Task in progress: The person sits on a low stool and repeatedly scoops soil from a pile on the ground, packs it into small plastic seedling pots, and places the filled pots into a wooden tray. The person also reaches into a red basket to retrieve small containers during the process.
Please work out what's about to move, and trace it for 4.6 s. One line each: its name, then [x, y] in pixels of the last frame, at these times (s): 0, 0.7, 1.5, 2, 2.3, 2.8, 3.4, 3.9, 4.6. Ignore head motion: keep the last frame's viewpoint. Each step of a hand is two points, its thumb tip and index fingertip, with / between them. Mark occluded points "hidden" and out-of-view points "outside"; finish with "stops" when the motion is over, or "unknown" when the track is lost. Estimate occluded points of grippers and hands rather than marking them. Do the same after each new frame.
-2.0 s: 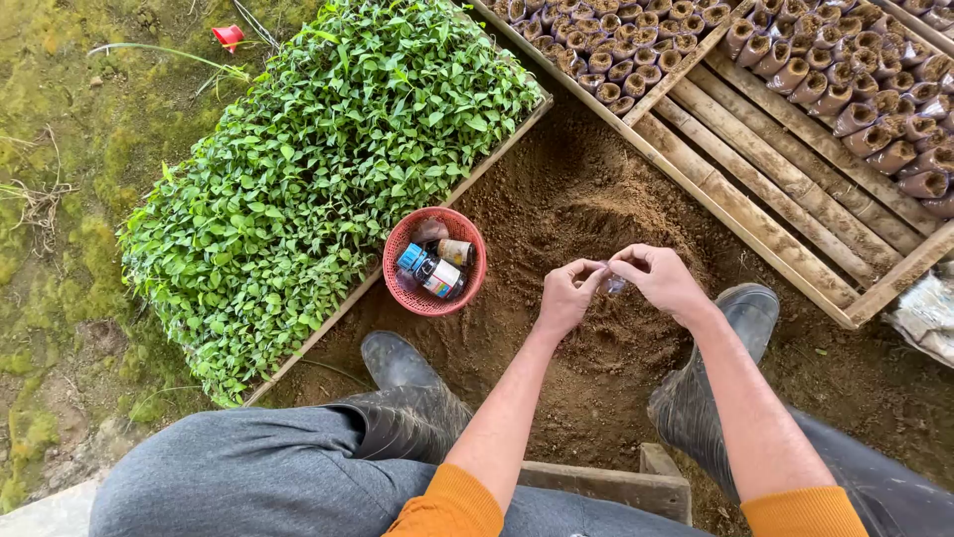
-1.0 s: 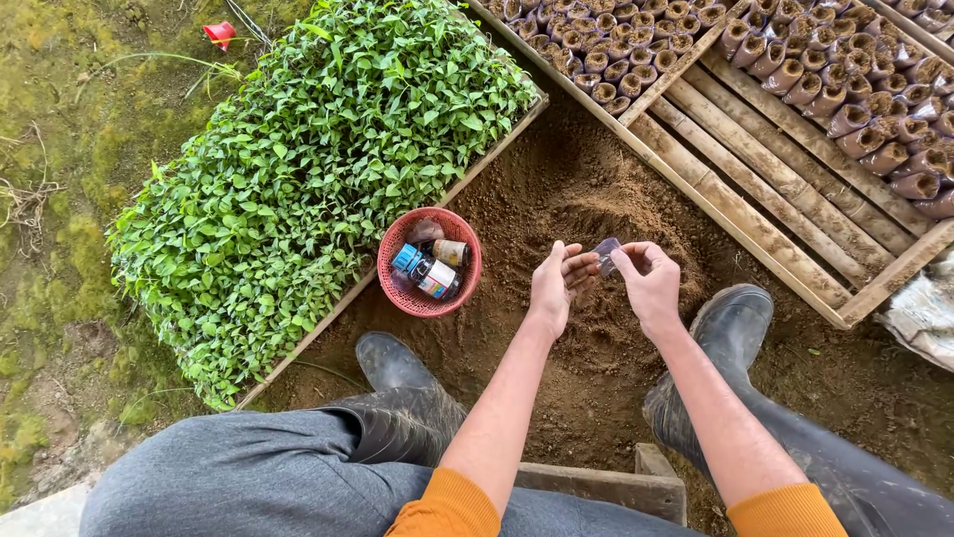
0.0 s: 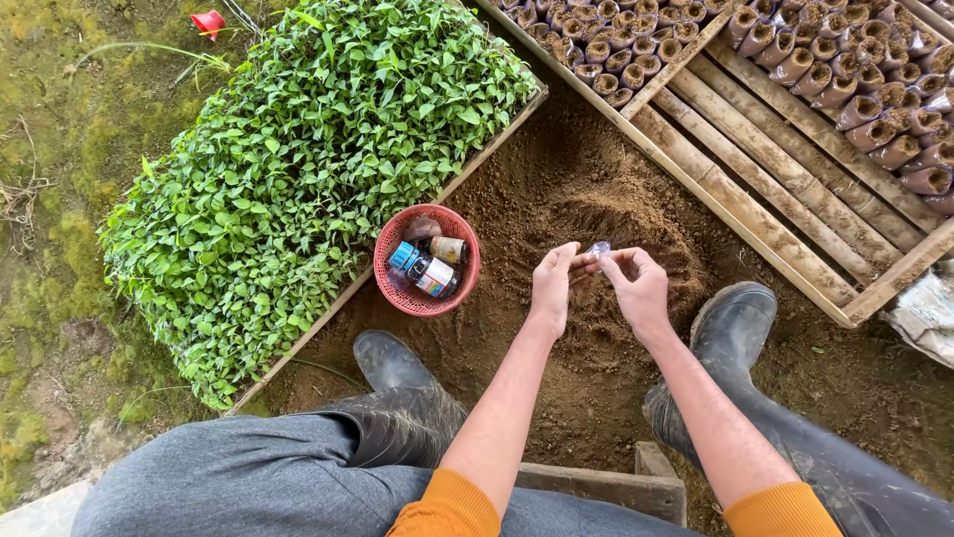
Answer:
small clear plastic seedling bag: [599, 252] [600, 265] hidden hidden [568, 273] [515, 298] [531, 286] [544, 276] [558, 268]
left hand: [573, 243]/[580, 246] [585, 257]/[577, 244] [566, 307]/[568, 290] [557, 327]/[557, 317] [588, 310]/[589, 291] [553, 337]/[533, 329] [598, 309]/[598, 287] [561, 312]/[559, 293] [574, 306]/[570, 294]
right hand: [602, 257]/[609, 258] [589, 266]/[597, 255] [568, 305]/[575, 269] [580, 286]/[566, 281] [578, 283]/[569, 270] [527, 273]/[529, 238] [580, 286]/[575, 258] [567, 290]/[560, 265] [618, 278]/[639, 257]

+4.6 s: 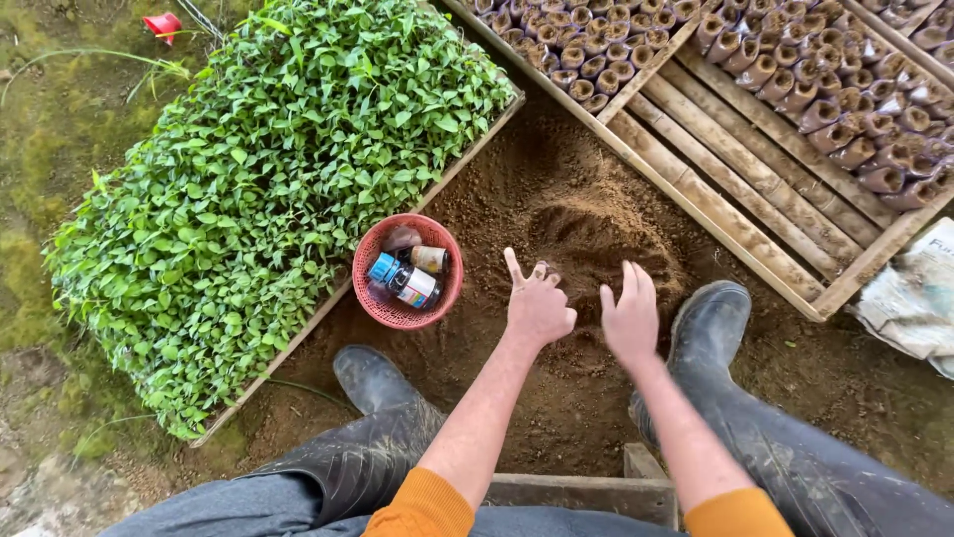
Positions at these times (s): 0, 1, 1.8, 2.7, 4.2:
small clear plastic seedling bag: [546, 274] [526, 293] [526, 303] [570, 290] [565, 296]
left hand: [563, 313]/[558, 300] [540, 329]/[538, 322] [551, 340]/[537, 327] [589, 326]/[582, 316] [569, 333]/[583, 301]
right hand: [605, 283]/[624, 261] [570, 284]/[561, 272] [547, 283]/[549, 255] [604, 299]/[605, 272] [566, 276]/[565, 276]

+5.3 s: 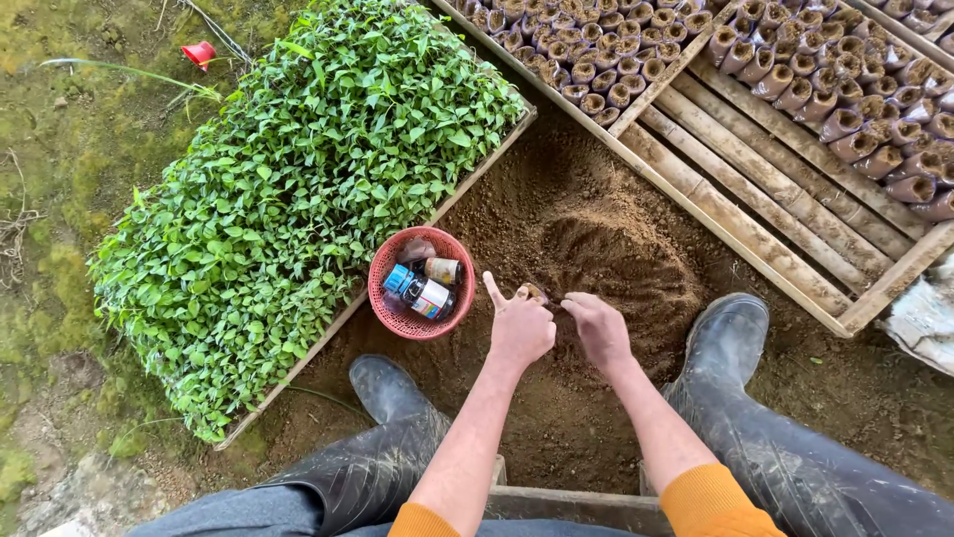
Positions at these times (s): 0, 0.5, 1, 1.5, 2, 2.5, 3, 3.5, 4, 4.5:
small clear plastic seedling bag: [534, 295] [564, 295] [533, 288] [530, 295] [549, 294] [571, 298] [565, 296] [535, 306] [538, 301] [569, 303]
left hand: [545, 325]/[547, 321] [578, 326]/[576, 320] [543, 312]/[548, 313] [541, 321]/[546, 323] [559, 326]/[555, 320] [578, 333]/[578, 320] [538, 289]/[563, 296] [530, 286]/[543, 291] [535, 280]/[547, 292] [567, 274]/[583, 290]
right hand: [576, 310]/[565, 306] [598, 294]/[587, 270] [563, 357]/[576, 337] [558, 284]/[566, 266] [575, 287]/[569, 281] [599, 318]/[579, 300] [575, 302]/[571, 297] [560, 301]/[568, 272] [552, 282]/[544, 274] [591, 308]/[567, 297]

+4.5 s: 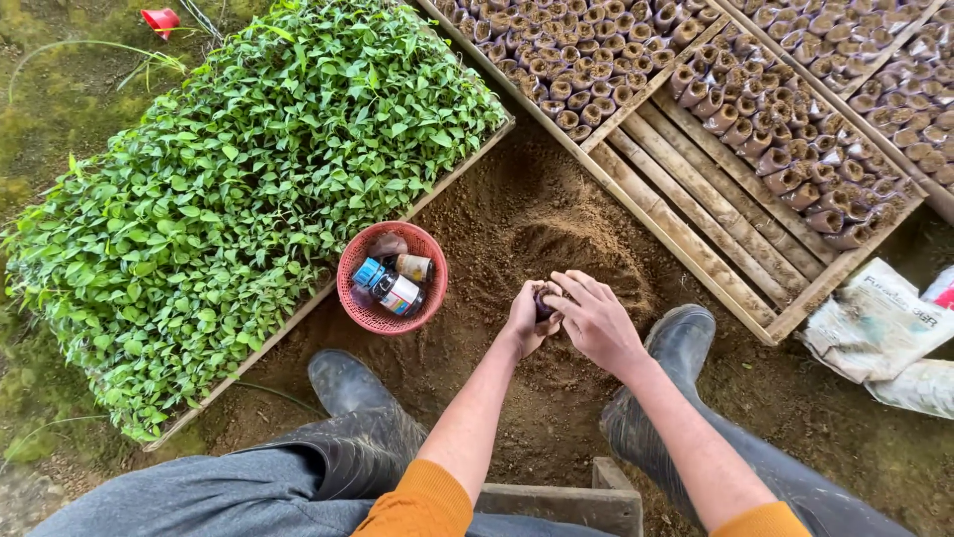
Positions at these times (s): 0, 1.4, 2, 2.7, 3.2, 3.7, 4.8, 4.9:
small clear plastic seedling bag: [543, 306] [550, 298] [508, 299] [493, 297] [542, 296] [532, 301] [526, 308] [534, 295]
left hand: [542, 278]/[557, 294] [563, 283]/[552, 301] [512, 281]/[520, 292] [491, 282]/[504, 287] [537, 282]/[550, 290] [532, 281]/[542, 294] [525, 277]/[537, 293] [531, 277]/[539, 287]
right hand: [568, 309]/[546, 297] [557, 308]/[563, 301] [567, 284]/[562, 260] [551, 278]/[547, 271] [569, 290]/[565, 282] [556, 314]/[537, 301] [524, 301]/[520, 285] [539, 299]/[539, 279]

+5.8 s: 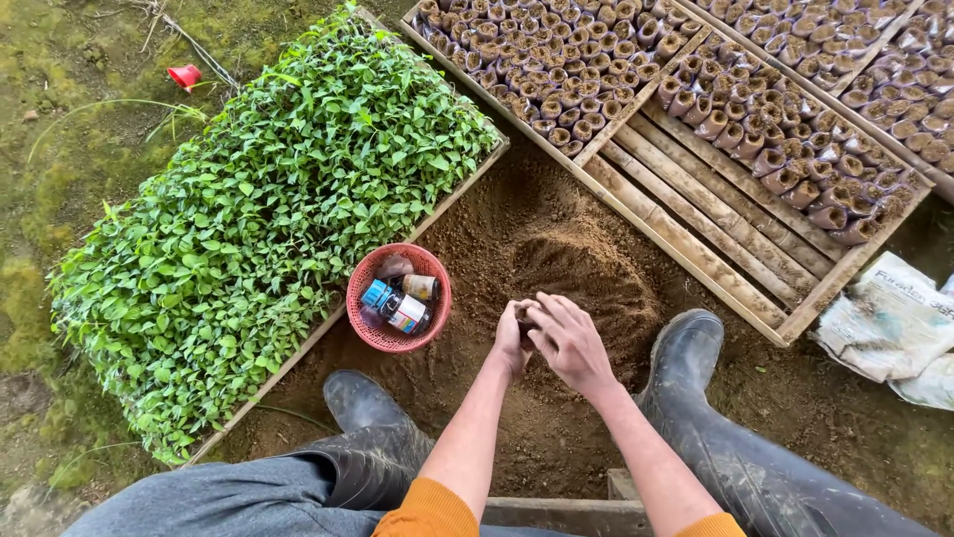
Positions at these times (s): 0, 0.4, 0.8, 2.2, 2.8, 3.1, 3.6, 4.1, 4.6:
small clear plastic seedling bag: [526, 319] [503, 310] [521, 306] [543, 306] [538, 303] [503, 306] [501, 305] [531, 307] [531, 318]
left hand: [523, 299]/[532, 311] [500, 293]/[511, 304] [521, 286]/[531, 303] [552, 284]/[541, 305] [535, 287]/[547, 300] [493, 287]/[509, 303] [497, 290]/[507, 302] [530, 280]/[539, 297] [532, 302]/[546, 311]
right hand: [530, 332]/[528, 310] [549, 332]/[542, 322] [519, 305]/[519, 286] [546, 317]/[554, 308] [536, 325]/[533, 300] [536, 316]/[543, 292] [537, 293]/[528, 289] [537, 320]/[534, 289] [530, 339]/[532, 312]

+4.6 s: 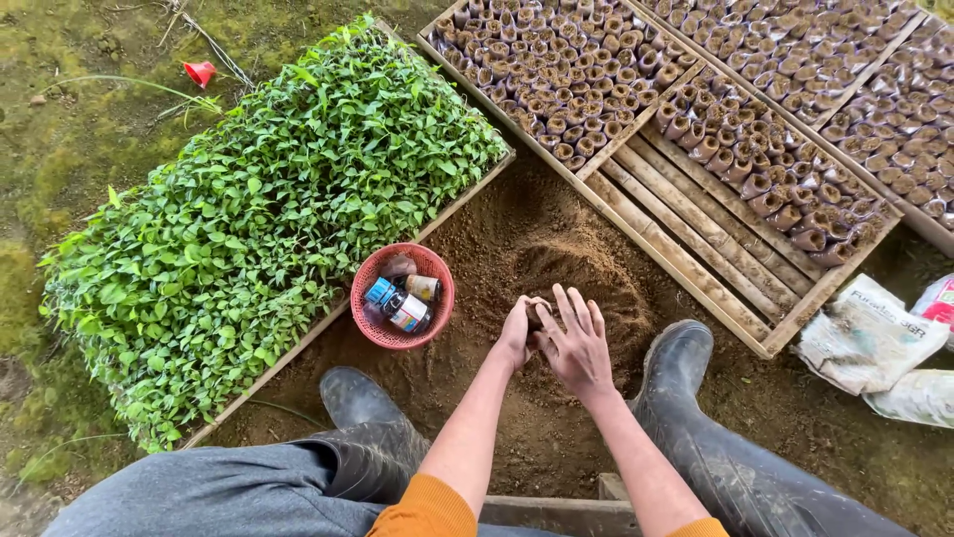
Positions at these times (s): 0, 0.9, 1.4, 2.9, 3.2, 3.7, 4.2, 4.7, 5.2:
small clear plastic seedling bag: [535, 316] [522, 326] [483, 319] [552, 307] stops
left hand: [536, 301]/[550, 310] [521, 306]/[529, 321] [475, 300]/[482, 323] [563, 292]/[578, 300] [555, 293]/[571, 301] [562, 296]/[575, 302] [560, 289]/[576, 298] stops
right hand: [536, 333]/[538, 307] [522, 338]/[516, 321] [509, 313]/[501, 297] [556, 325]/[553, 293] [560, 325]/[565, 295] [564, 322]/[557, 298] [566, 318]/[563, 294] [561, 316]/[563, 288] [561, 314]/[562, 301]

